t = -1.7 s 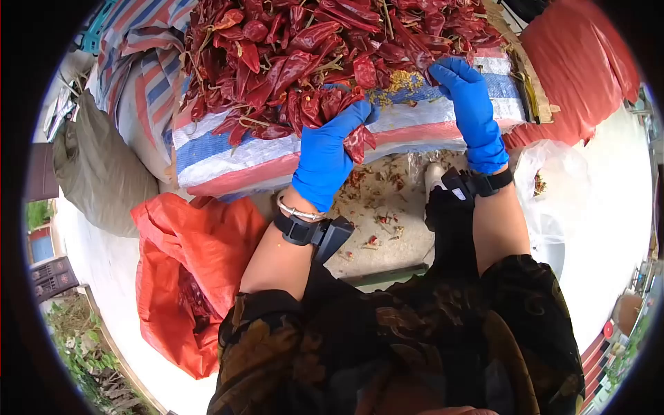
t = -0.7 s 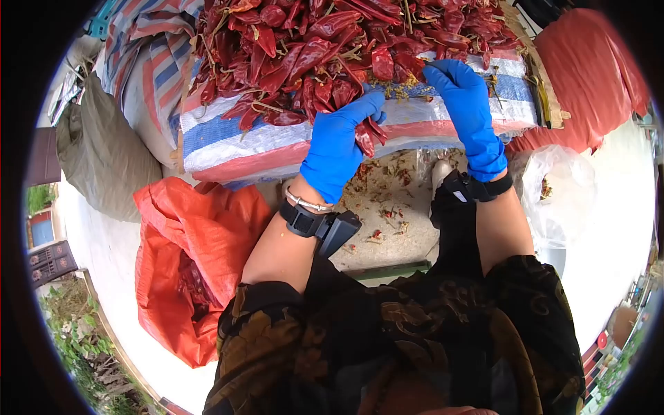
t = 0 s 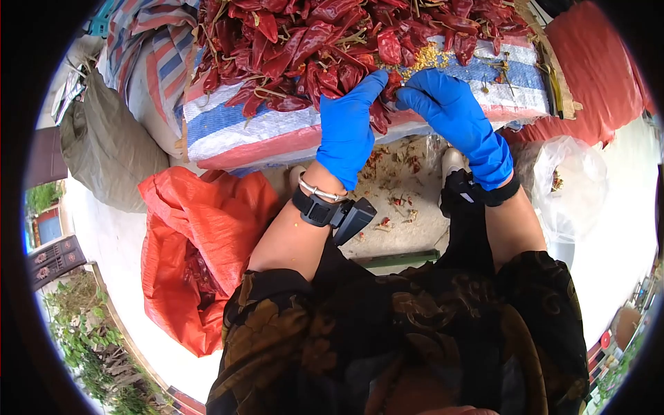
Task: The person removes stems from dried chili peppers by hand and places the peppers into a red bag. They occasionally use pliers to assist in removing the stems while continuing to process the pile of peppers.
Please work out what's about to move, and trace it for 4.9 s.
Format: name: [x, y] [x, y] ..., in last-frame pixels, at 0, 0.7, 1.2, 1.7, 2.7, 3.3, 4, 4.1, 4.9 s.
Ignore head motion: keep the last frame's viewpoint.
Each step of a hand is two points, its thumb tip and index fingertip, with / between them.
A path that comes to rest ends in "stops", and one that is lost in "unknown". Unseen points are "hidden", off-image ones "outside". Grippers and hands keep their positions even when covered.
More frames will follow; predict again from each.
bunch of dried red chilies: [348, 85] [374, 90] [374, 95] [364, 93] [341, 82] [372, 85] [391, 92] [398, 103] [364, 91]
dried red chili pepper: [392, 88] [411, 96] [411, 92] [402, 96] hidden hidden hidden hidden hidden
dried red chili pepper: [464, 46] [464, 46] [464, 46] [474, 45] [416, 62] [415, 103] [424, 105] [435, 119] hidden
left hand: [380, 102]/[377, 66] [407, 91]/[417, 88] [397, 94]/[409, 89] [398, 87]/[402, 98] [374, 76]/[377, 64] [409, 95]/[402, 71] [422, 110]/[413, 79] [428, 125]/[422, 90] [392, 97]/[392, 82]
right hand: [404, 97]/[409, 87] [434, 87]/[422, 95] [433, 82]/[422, 102] [493, 54]/[482, 66] [446, 56]/[424, 52] [429, 75]/[423, 66] [441, 69]/[429, 70] [472, 55]/[460, 52] [503, 57]/[502, 48]

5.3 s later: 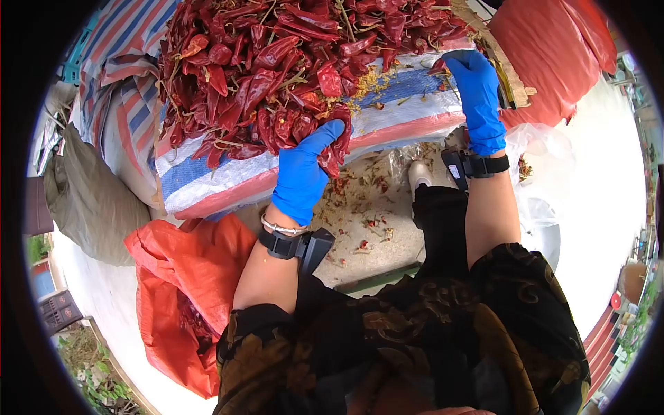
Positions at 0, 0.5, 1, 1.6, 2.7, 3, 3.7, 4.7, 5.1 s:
bunch of dried red chilies: [306, 129] [303, 128] [310, 127] [317, 125] [327, 123] [334, 126] [309, 121] [311, 138] [186, 304]
dried red chili pepper: [440, 64] [431, 70] [348, 114] [360, 122] [362, 123] [367, 135] hidden hidden hidden
left hand: [331, 131]/[331, 114] [329, 128]/[329, 113] [337, 126]/[337, 114] [352, 129]/[340, 113] [356, 138]/[353, 105] [358, 142]/[353, 113] [336, 127]/[340, 114] [329, 135]/[340, 120] [200, 306]/[190, 280]
right hand: [451, 60]/[451, 56] [436, 70]/[437, 52] [370, 105]/[362, 90] [372, 110]/[361, 87] [372, 91]/[358, 97] [426, 56]/[422, 48] [355, 108]/[354, 102] [443, 61]/[466, 32] [458, 116]/[460, 84]

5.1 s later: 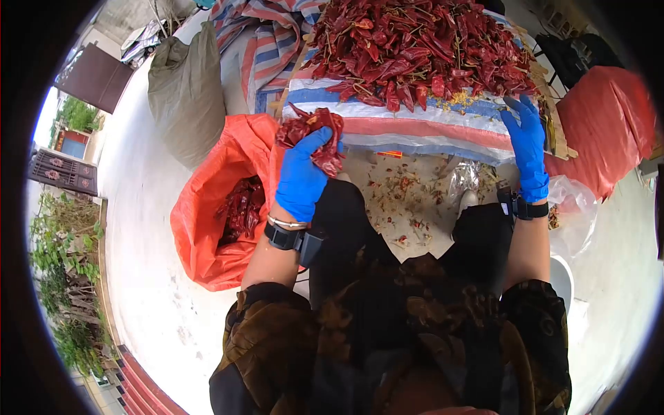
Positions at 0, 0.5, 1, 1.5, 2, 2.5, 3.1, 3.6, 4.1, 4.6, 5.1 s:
bunch of dried red chilies: [310, 131] [232, 219] hidden hidden hidden hidden hidden hidden hidden hidden hidden
open red woven bag: [230, 203] [230, 203] [250, 208] [253, 206] [261, 197] [253, 196] [249, 199] [238, 202] stops
left hand: [323, 133]/[325, 120] [229, 210]/[215, 201] [290, 221]/[273, 203] [287, 228]/[288, 222] [207, 195]/[201, 198] [231, 199]/[223, 194] [218, 210]/[214, 196] [370, 169]/[377, 153] [460, 115]/[462, 113] [437, 96]/[442, 94] [433, 94]/[438, 90]
right hand: [505, 114]/[510, 100] [522, 168]/[520, 156] [512, 182]/[505, 169] [496, 184]/[489, 178] [495, 191]/[488, 184] [473, 185]/[469, 180] [472, 187]/[471, 180] [474, 178]/[471, 170] [482, 132]/[478, 126] [460, 67]/[457, 59] [472, 65]/[465, 60]

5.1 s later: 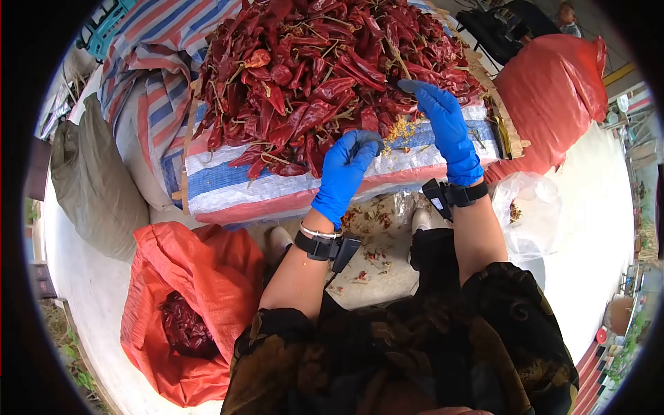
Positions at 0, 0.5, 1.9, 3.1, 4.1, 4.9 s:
bunch of dried red chilies: hidden hidden [382, 131] [401, 150] [405, 151] [407, 153]
long dry chili stalk: [399, 60] [417, 69] [484, 115] stops
left hand: [370, 146]/[376, 138] [377, 145]/[380, 136] [388, 134]/[381, 129] [419, 157]/[401, 124] [415, 155]/[413, 156] [415, 159]/[414, 154]
right hand: [421, 94]/[409, 86] [434, 117]/[427, 106] [449, 125]/[446, 106] [419, 138]/[417, 136] [424, 143]/[420, 138] [426, 143]/[422, 137]

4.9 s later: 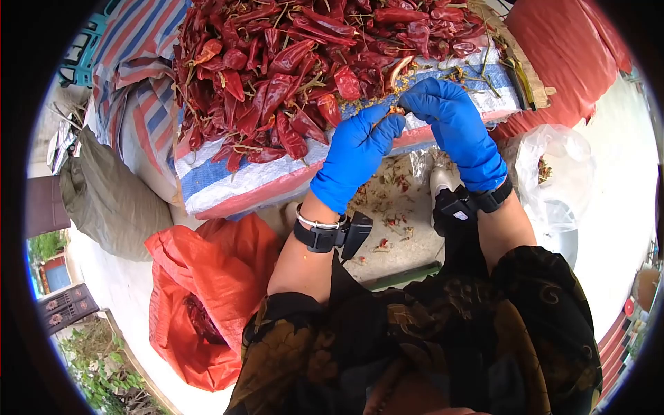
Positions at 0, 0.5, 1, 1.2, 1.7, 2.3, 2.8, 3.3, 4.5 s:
bunch of dried red chilies: [388, 116] [352, 116] [352, 113] [352, 111] [356, 114] [354, 113] [345, 114] [363, 120] [369, 129]
dried red chili pepper: hidden hidden hidden hidden hidden [465, 56] [396, 103] [385, 119] [388, 116]
left hand: [398, 124]/[399, 116] [367, 107]/[377, 113] [364, 109]/[375, 113] [364, 107]/[373, 111] [369, 110]/[378, 113] [369, 111]/[377, 111] [370, 108]/[363, 99] [386, 120]/[383, 110] [398, 128]/[393, 110]
right hand: [412, 100]/[406, 94] [479, 61]/[468, 60] [504, 59]/[503, 50] [464, 66]/[465, 51] [469, 63]/[466, 39] [465, 64]/[465, 46] [426, 86]/[402, 74] [393, 106]/[387, 100] [403, 99]/[390, 103]

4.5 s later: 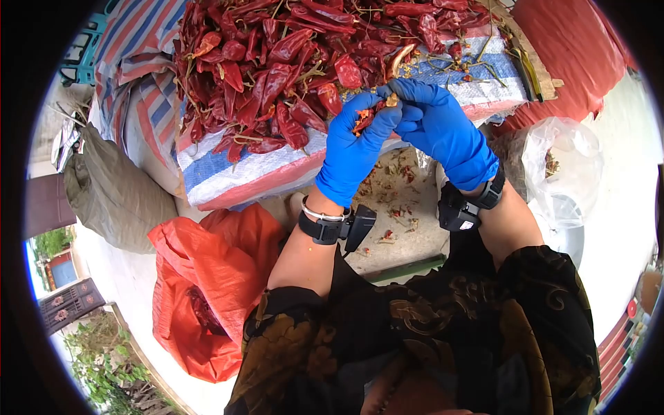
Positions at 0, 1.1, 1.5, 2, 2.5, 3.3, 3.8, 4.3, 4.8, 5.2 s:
bunch of dried red chilies: [367, 117] [334, 104] [328, 105] [328, 102] [326, 98] [340, 109] [349, 109] [339, 105] [306, 156] [302, 372]
yellow-handled pliers: [529, 73] [529, 73] [529, 73] [529, 73] [529, 73] [529, 73] [529, 73] [525, 60] [537, 65] [590, 205]
dried red chili pepper: [388, 104] [344, 96] hidden hidden hidden hidden hidden hidden hidden hidden
pale-streaked dried chili pepper: [399, 59] [399, 59] [395, 60] [387, 75] [348, 84] [362, 97] [368, 98] hidden hidden hidden
small dried red chili pepper: [455, 51] [455, 51] [455, 51] [455, 51] [455, 53] [378, 94] [386, 103] hidden hidden hidden
left hand: [398, 116]/[393, 97] [368, 104]/[355, 91] [361, 103]/[349, 90] [359, 99]/[343, 84] [356, 99]/[354, 86] [381, 111]/[357, 93] [380, 112]/[373, 97] [363, 101]/[361, 91] [341, 145]/[329, 125] [351, 373]/[329, 359]
right hand: [404, 87]/[390, 90] [433, 62]/[417, 37] [407, 74]/[388, 49] [392, 78]/[385, 58] [451, 55]/[448, 27] [391, 105]/[373, 78] [398, 94]/[384, 85] [533, 59]/[533, 53] [555, 66]/[557, 62] [582, 222]/[568, 238]

